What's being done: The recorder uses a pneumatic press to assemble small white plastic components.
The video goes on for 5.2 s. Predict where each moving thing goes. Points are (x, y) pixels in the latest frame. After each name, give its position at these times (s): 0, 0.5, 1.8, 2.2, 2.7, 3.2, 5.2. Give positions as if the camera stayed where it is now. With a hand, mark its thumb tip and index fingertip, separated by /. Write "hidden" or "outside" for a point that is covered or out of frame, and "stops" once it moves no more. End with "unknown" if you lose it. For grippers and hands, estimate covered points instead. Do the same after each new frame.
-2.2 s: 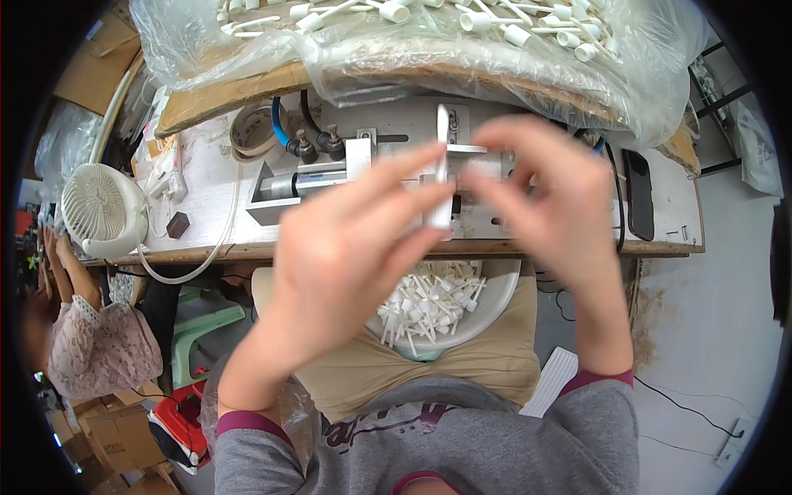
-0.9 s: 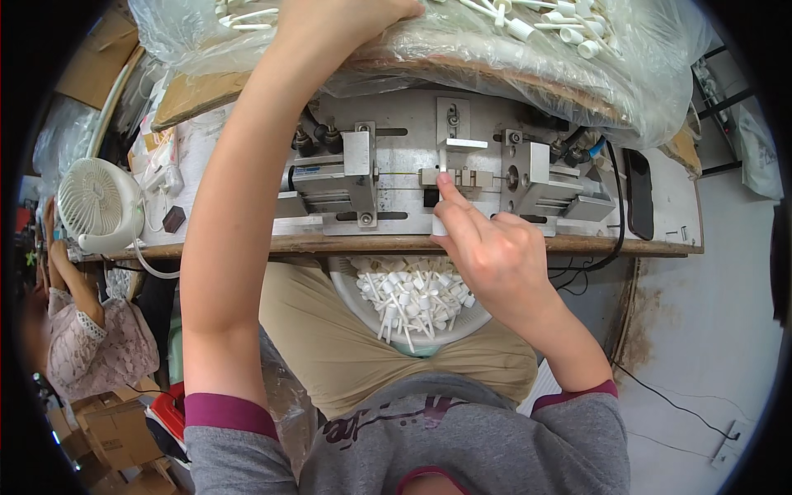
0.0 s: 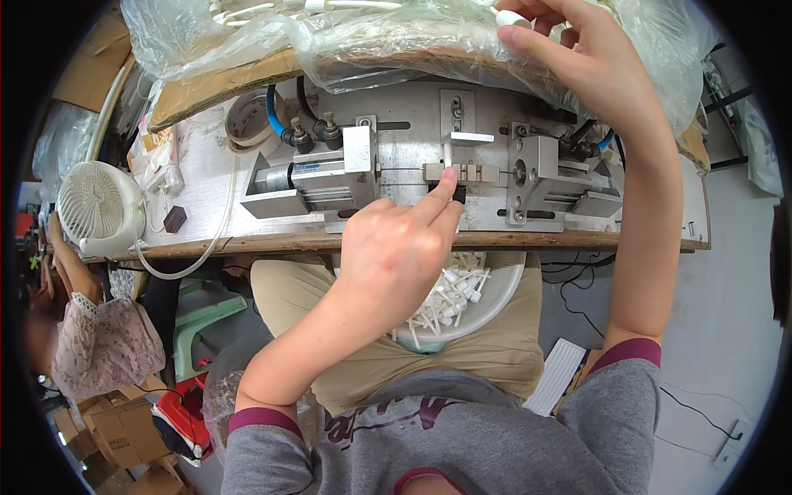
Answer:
white plastic stem with cap: (448, 163) (444, 204) hidden hidden hidden hidden hidden
white plastic stem with cap: (510, 20) (474, 197) hidden hidden hidden hidden hidden
white plastic stem with cap: hidden hidden (439, 190) (444, 162) (443, 207) hidden hidden
white plastic stem with cap: hidden hidden hidden (523, 29) (467, 199) (443, 167) hidden
left hand: (439, 236)/(447, 211) (403, 86)/(400, 34) (441, 244)/(447, 208) (443, 234)/(445, 211) (338, 52)/(340, 24) (304, 14)/(314, 4) (382, 254)/(396, 214)
right hand: (502, 32)/(509, 27) (476, 235)/(479, 211) (489, 11)/(494, 3) (512, 54)/(509, 27) (468, 245)/(473, 221) (446, 233)/(450, 215) (518, 133)/(514, 107)

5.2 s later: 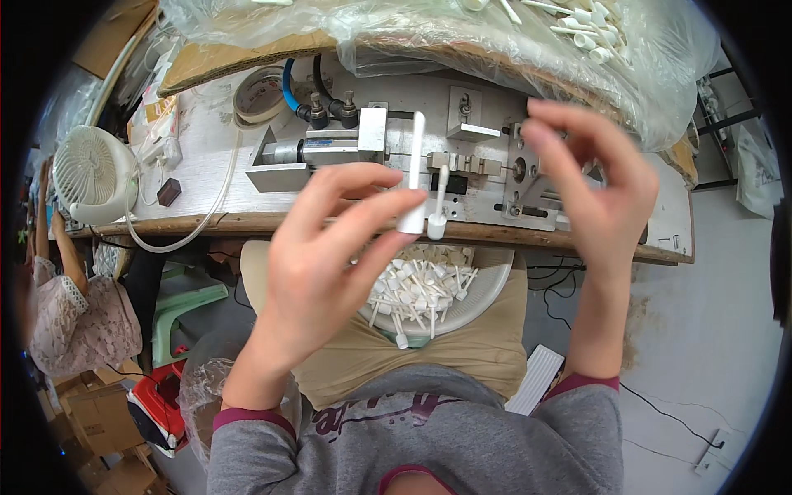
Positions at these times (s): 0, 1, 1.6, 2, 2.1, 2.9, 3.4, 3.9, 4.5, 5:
round white plastic basket of parts: (423, 287) (423, 287) (423, 287) (423, 287) (423, 287) (411, 259) (422, 251) (422, 257) (428, 268) (426, 269)
white plastic stem with cap: (413, 179) (456, 154) hidden hidden hidden hidden hidden hidden hidden hidden
left hand: (392, 233)/(415, 192) (443, 231)/(448, 198) (390, 299)/(394, 279) (378, 290)/(378, 268) (362, 277)/(349, 255) (367, 261)/(341, 228) (377, 274)/(344, 242) (377, 276)/(357, 246) (399, 325)/(402, 311) (402, 329)/(412, 312)
right hand: (536, 132)/(535, 108) (482, 6)/outside (449, 305)/(426, 286) (435, 300)/(406, 272) (430, 296)/(405, 263) (423, 271)/(424, 227) (433, 250)/(444, 206) (451, 256)/(463, 227) (423, 303)/(419, 294) (434, 341)/(435, 335)

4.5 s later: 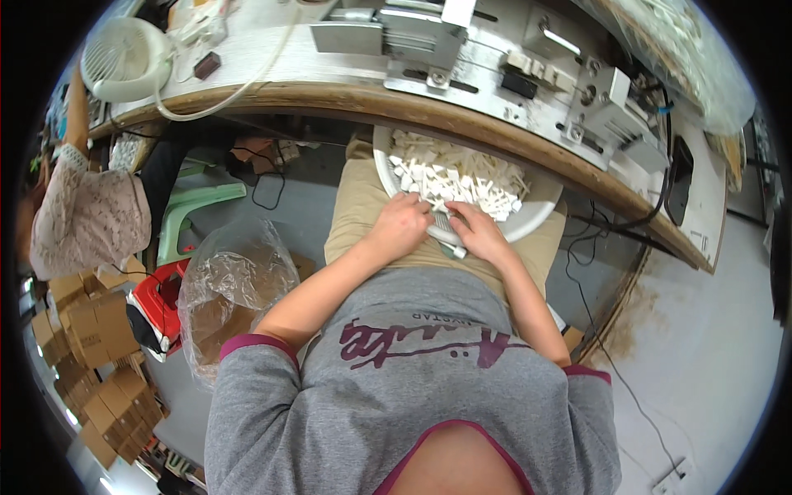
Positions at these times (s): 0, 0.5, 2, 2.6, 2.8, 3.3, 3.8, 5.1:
white plastic stem with cap: hidden hidden outside (528, 82) (523, 74) (514, 64) (535, 60) hidden
white plastic stem with cap: hidden hidden outside outside outside outside outside (519, 62)
left hand: (422, 236)/(429, 222) (425, 240)/(440, 223) outside (500, 127)/(520, 105) (502, 131)/(521, 105) (500, 127)/(514, 102) (520, 128)/(515, 123) outside
right hand: (452, 218)/(449, 209) (455, 261)/(457, 255) outside outside/(624, 1) outside outside (628, 7)/outside (512, 123)/(520, 101)

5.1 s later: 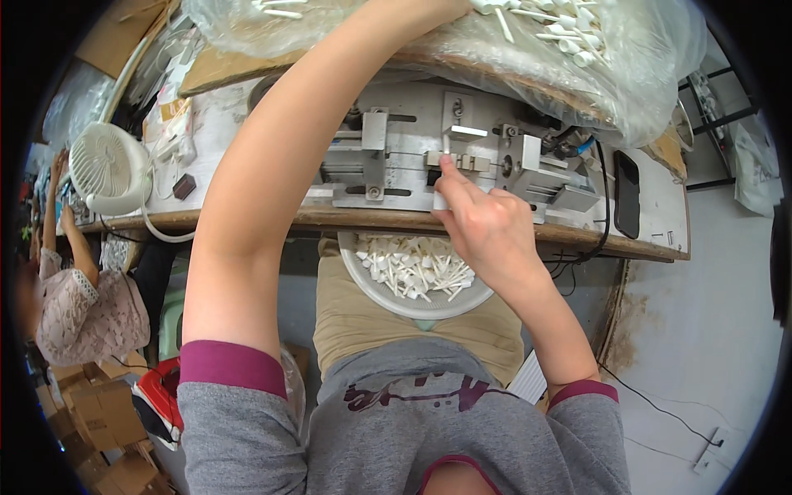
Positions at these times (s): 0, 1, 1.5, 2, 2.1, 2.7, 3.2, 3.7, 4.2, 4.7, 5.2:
white plastic stem with cap: hidden (449, 152) (449, 179) hidden hidden hidden hidden hidden hidden hidden hidden
white plastic stem with cap: hidden hidden (476, 175) (450, 154) (448, 154) hidden hidden hidden hidden hidden hidden
white plastic stem with cap: hidden hidden hidden hidden (455, 19) (461, 166) (455, 153) (421, 232) hidden hidden hidden
white plastic stem with cap: hidden hidden hidden hidden hidden hidden (504, 54) (449, 183) (447, 152) hidden hidden
white plastic stem with cap: hidden hidden hidden hidden hidden hidden hidden hidden outside (443, 163) (448, 165)
left hand: (466, 4)/outside (442, 215)/(448, 194) (426, 80)/(427, 51) (426, 10)/outside (437, 8)/outside (454, 205)/(464, 178) (448, 216)/(454, 192) outside outside (439, 217)/(449, 175) (445, 226)/(450, 204)
right hand: (450, 211)/(451, 192) (470, 25)/(472, 17) (472, 212)/(476, 188) (456, 217)/(459, 205) (455, 216)/(457, 204) (459, 6)/outside (503, 76)/(497, 61) (452, 226)/(458, 208) (447, 201)/(454, 185) outside (481, 27)/(504, 7)

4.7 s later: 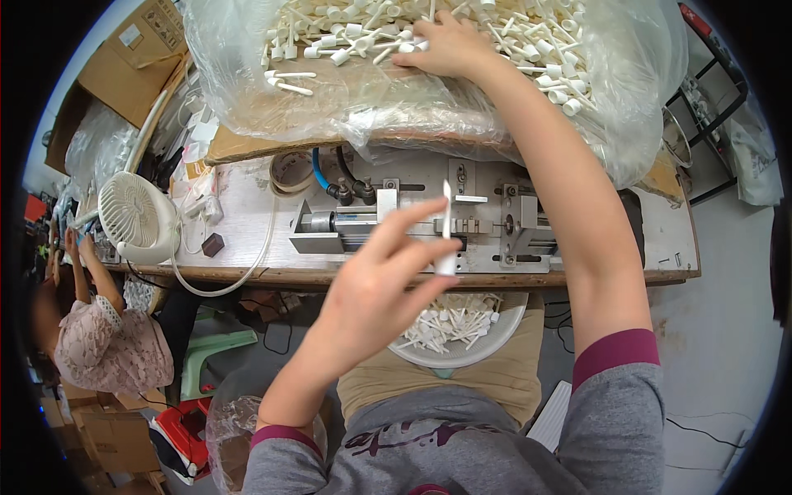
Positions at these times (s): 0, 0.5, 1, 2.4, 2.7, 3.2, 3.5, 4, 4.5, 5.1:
white plastic stem with cap: (447, 233) (455, 227) (453, 216) (453, 215) (446, 269) hidden hidden hidden hidden hidden
white plastic stem with cap: hidden (480, 83) (534, 111) (502, 188) (458, 234) (452, 225) (464, 251) hidden hidden hidden
white plastic stem with cap: hidden hidden hidden hidden hidden (453, 105) (451, 236) (455, 215) (442, 301) hidden
white plastic stem with cap: hidden hidden hidden hidden hidden hidden hidden (480, 143) (453, 239) hidden
left hand: (446, 281)/(452, 244) (455, 284)/(458, 264) (450, 275)/(453, 255) (458, 273)/(463, 248) (422, 87)/(425, 63) (439, 111)/(441, 85) (441, 274)/(454, 250) (446, 276)/(449, 256) (488, 94)/(467, 74) (449, 251)/(459, 225)
right hand: (402, 57)/(422, 29) (473, 93)/(491, 67) (537, 119)/(533, 96) (499, 222)/(505, 194) (468, 284)/(469, 272) (452, 271)/(459, 252) (468, 104)/(482, 95) (469, 158)/(482, 143) (462, 278)/(463, 264) (506, 159)/(508, 143)

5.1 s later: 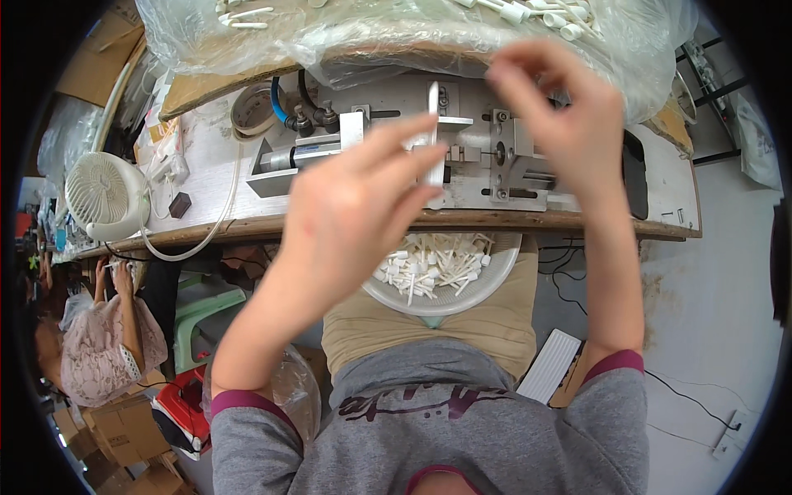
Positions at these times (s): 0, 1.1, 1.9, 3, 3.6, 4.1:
white plastic stem with cap: (434, 142) (456, 91) (435, 143) hidden hidden hidden
white plastic stem with cap: hidden (505, 94) (557, 97) (433, 148) hidden hidden
white plastic stem with cap: hidden hidden hidden outside (436, 172) (437, 143)
left hand: (429, 182)/(440, 149) (459, 142)/(455, 90) (432, 210)/(436, 188) (486, 9)/outside (433, 221)/(439, 197) (437, 210)/(442, 179)
right hand: (497, 75)/(498, 59) (484, 79)/(480, 67) (552, 93)/(541, 67) (446, 208)/(449, 199) outside (500, 71)/(480, 45)

